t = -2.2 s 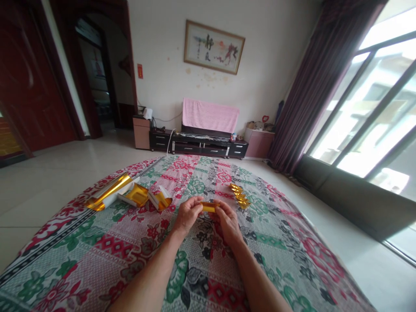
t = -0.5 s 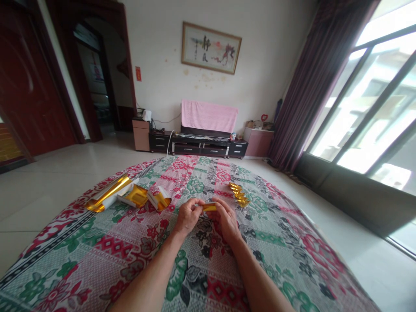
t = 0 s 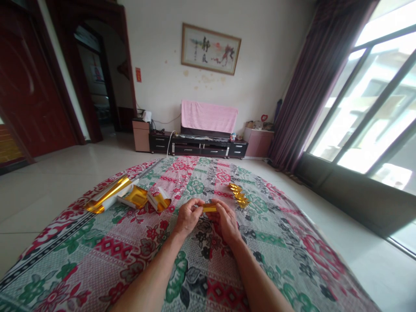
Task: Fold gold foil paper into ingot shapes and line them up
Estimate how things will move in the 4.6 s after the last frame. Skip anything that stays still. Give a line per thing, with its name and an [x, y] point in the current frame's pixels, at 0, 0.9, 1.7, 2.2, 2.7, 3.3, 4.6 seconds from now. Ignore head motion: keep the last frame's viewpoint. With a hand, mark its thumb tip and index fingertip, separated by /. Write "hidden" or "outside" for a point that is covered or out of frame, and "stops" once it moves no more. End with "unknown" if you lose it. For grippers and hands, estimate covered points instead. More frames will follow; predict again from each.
right hand: [218, 204]/[212, 200] [217, 205]/[212, 202] [218, 204]/[212, 202] [217, 204]/[211, 202] [217, 204]/[210, 201] [212, 208]/[208, 201] [210, 208]/[210, 209]

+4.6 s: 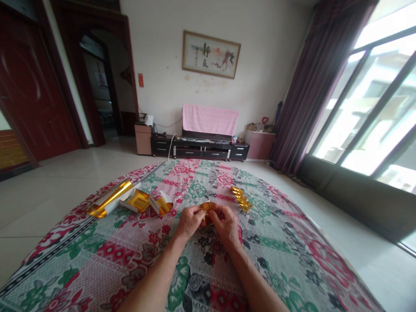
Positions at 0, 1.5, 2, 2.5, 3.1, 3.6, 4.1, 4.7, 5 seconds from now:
right hand: [212, 212]/[213, 213] [219, 214]/[217, 201] [208, 215]/[210, 202] [215, 210]/[216, 201] [211, 213]/[211, 204] [210, 213]/[210, 205] [209, 213]/[210, 204] [210, 212]/[212, 203] [212, 211]/[214, 202]

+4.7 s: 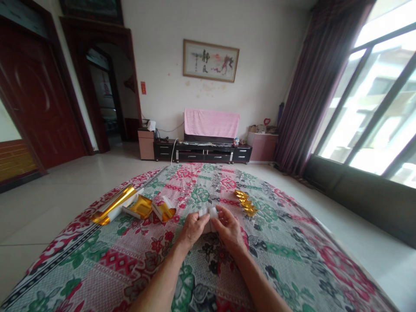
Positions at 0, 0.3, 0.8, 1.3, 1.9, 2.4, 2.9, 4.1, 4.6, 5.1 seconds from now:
left hand: [209, 215]/[208, 223] [208, 213]/[210, 219] [210, 216]/[209, 220] [211, 218]/[209, 224] [207, 215]/[209, 219] [206, 212]/[207, 216] [207, 214]/[209, 219] [209, 215]/[212, 218] [208, 215]/[211, 212] [208, 216]/[212, 213]
right hand: [213, 218]/[216, 208] [216, 217]/[217, 207] [216, 217]/[216, 209] [217, 218]/[216, 218] [215, 220]/[213, 215] [213, 219]/[213, 211] [213, 219]/[213, 216] [218, 216]/[214, 210] [212, 220]/[212, 219] [211, 219]/[211, 219]

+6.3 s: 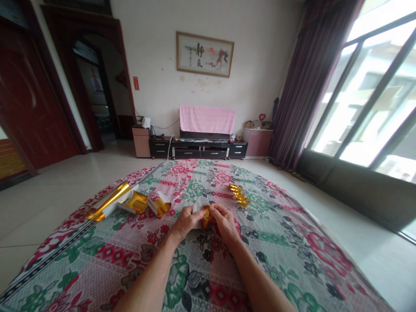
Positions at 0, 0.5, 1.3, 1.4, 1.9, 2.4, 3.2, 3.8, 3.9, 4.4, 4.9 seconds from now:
gold foil paper sheet with white back: [203, 216] [204, 214] [207, 207] stops
right hand: [210, 207]/[209, 212] [211, 207]/[209, 210] [217, 203]/[214, 205] stops

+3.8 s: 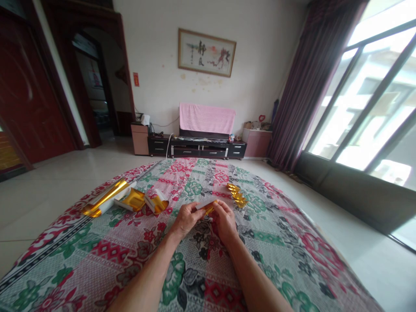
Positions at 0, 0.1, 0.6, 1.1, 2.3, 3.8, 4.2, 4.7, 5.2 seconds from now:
right hand: [214, 203]/[212, 203] [215, 203]/[212, 204] [215, 203]/[212, 204] [213, 204]/[210, 204] [212, 204]/[208, 205] [204, 210]/[202, 211] [213, 206]/[209, 207] stops

